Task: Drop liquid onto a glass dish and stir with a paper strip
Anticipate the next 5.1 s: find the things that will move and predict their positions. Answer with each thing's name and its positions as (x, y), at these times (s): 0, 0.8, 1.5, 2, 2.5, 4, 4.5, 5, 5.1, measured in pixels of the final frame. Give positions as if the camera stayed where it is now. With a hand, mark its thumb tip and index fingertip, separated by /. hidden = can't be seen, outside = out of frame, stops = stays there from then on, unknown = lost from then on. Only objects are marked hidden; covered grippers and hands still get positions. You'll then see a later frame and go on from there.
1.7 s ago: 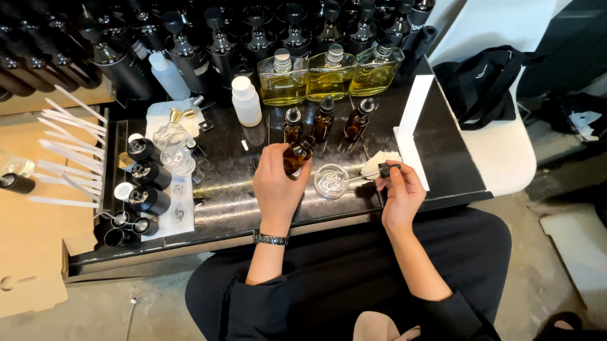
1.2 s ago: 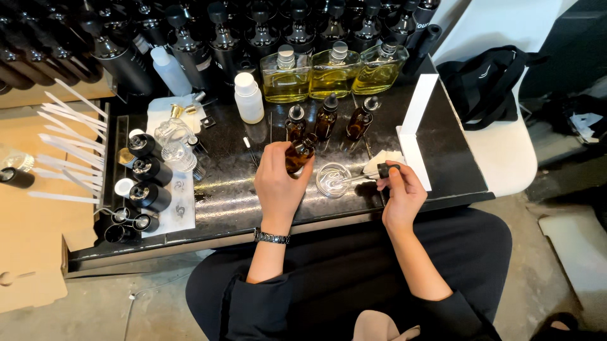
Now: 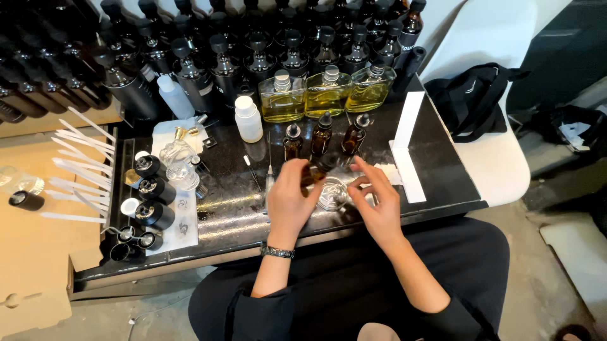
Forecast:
small amber glass bottle: (310, 175) (266, 143) (278, 126) (282, 125) stops
black-capped glass dropper: (327, 162) (261, 132) (277, 114) (282, 114) stops
white booklet of paper test strips: (401, 146) (403, 148) (409, 147) (439, 141) (365, 197) (405, 148) (402, 140) stops
thin white paper strip: hidden hidden hidden hidden hidden (575, 242) (495, 250) (397, 245) (389, 239)
left hand: (322, 181)/(308, 162) (280, 148)/(261, 137) (289, 134)/(275, 119) (283, 142)/(271, 122) (359, 195)/(361, 180) (404, 151)/(403, 152) (402, 141)/(392, 143) (354, 211)/(327, 175) (350, 216)/(325, 180)
right hand: (353, 187)/(361, 160) (410, 191)/(426, 162) (416, 190)/(430, 156) (434, 194)/(451, 165) (387, 241)/(386, 212) outside (496, 242)/(494, 232) (403, 250)/(393, 240) (398, 243)/(387, 233)

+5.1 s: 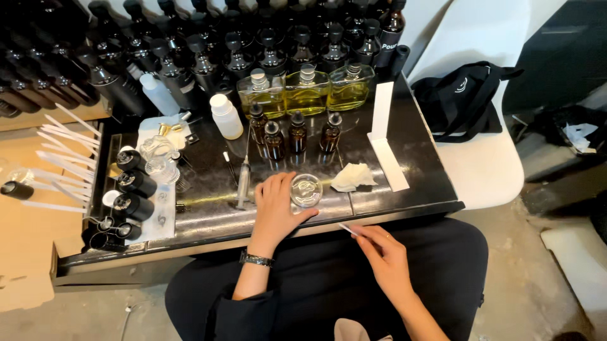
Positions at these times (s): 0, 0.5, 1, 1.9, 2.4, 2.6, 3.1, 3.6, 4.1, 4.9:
thin white paper strip: (353, 233) (317, 205) (315, 208) (311, 203) (311, 204) (313, 204) (310, 204) (304, 210) (297, 213) (299, 210)
round clear glass dish: (305, 190) (300, 197) (299, 201) (296, 201) (295, 201) stops
left hand: (319, 210)/(297, 175) (311, 209)/(283, 180) (308, 211)/(280, 189) (308, 213)/(274, 187) (307, 213)/(270, 188) (307, 214)/(271, 189) (308, 214)/(273, 189) (305, 215)/(272, 189) stops
right hand: (360, 238)/(351, 228) (331, 219)/(319, 205) (329, 216)/(316, 206) (326, 216)/(310, 208) (327, 220)/(309, 210) (327, 218)/(312, 209) (324, 219)/(308, 209) (322, 218)/(306, 211) (320, 217)/(301, 210) (318, 215)/(300, 208)

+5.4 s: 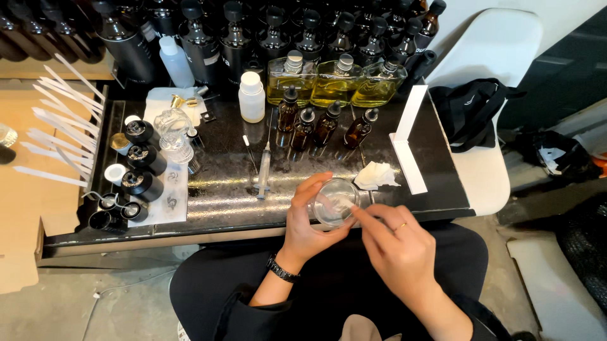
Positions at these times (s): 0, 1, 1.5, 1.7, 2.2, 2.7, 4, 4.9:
right hand: (369, 215)/(355, 207) (363, 216)/(350, 205) (360, 218)/(351, 206) (358, 220)/(347, 208) (360, 217)/(344, 205) (363, 214)/(345, 202) (370, 216)/(349, 200) (366, 218)/(345, 204)

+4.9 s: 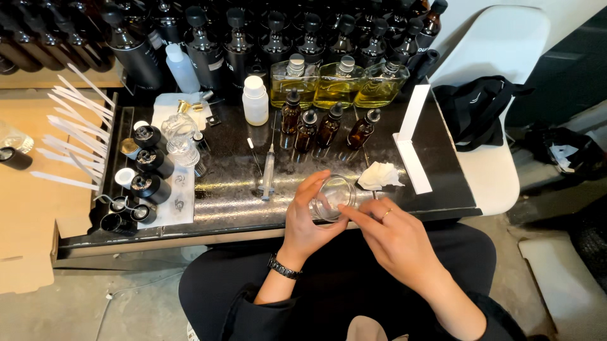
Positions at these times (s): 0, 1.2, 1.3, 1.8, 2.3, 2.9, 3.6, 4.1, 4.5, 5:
thin white paper strip: (341, 208) (344, 202) (344, 197) (338, 211) (350, 209) (354, 206) (340, 207) (345, 207) (357, 191) (340, 210)
left hand: (346, 209)/(323, 183) (345, 210)/(320, 180) (346, 210)/(320, 179) (345, 211)/(321, 180) (350, 220)/(328, 179) (351, 218)/(330, 179) (353, 218)/(327, 177) (354, 224)/(327, 176) stops
right hand: (366, 219)/(345, 205) (365, 216)/(347, 204) (361, 216)/(346, 205) (363, 220)/(342, 205) (365, 221)/(352, 207) (371, 220)/(358, 207) (362, 216)/(348, 209) (363, 213)/(351, 211) (372, 204)/(359, 200) (364, 215)/(347, 211)

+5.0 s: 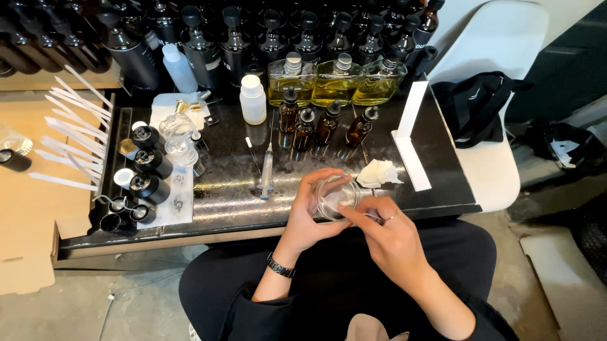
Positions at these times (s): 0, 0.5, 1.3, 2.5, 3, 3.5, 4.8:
thin white paper strip: (340, 208) (353, 189) (354, 195) (343, 199) (332, 229) (348, 208) (329, 207)
round clear glass dish: (336, 197) (334, 198) (338, 199) (339, 206) (337, 215) (334, 215) (331, 214)
left hand: (355, 227)/(331, 173) (353, 225)/(330, 175) (353, 228)/(332, 176) (341, 241)/(333, 182) (329, 255)/(335, 189) (325, 251)/(331, 189) (314, 242)/(336, 185)
right hand: (364, 213)/(347, 209) (373, 204)/(355, 198) (370, 209)/(357, 200) (361, 216)/(347, 203) (361, 243)/(341, 228) (366, 226)/(351, 214) (353, 217)/(335, 209)

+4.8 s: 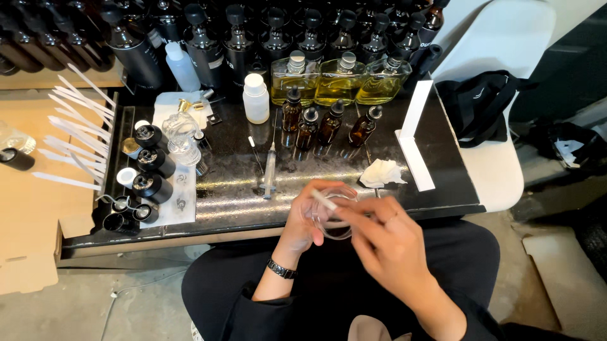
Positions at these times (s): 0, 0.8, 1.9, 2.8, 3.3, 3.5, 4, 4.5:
thin white paper strip: (333, 207) (319, 210) (324, 223) (322, 228) (329, 203) (330, 182) (308, 205) (318, 190)
round clear glass dish: (335, 214) (334, 210) (318, 205) (318, 208) (318, 207) (317, 206) (319, 201) (322, 202)
left hand: (317, 242)/(340, 185) (312, 228)/(341, 185) (286, 222)/(334, 183) (276, 207)/(334, 193) (280, 212)/(334, 185) (284, 218)/(328, 184) (304, 226)/(326, 175) (305, 224)/(326, 175)
right hand: (356, 218)/(339, 209) (347, 222)/(327, 212) (355, 228)/(332, 222) (352, 225)/(334, 228) (355, 209)/(339, 205) (355, 205)/(338, 191) (341, 213)/(321, 204) (341, 210)/(322, 198)

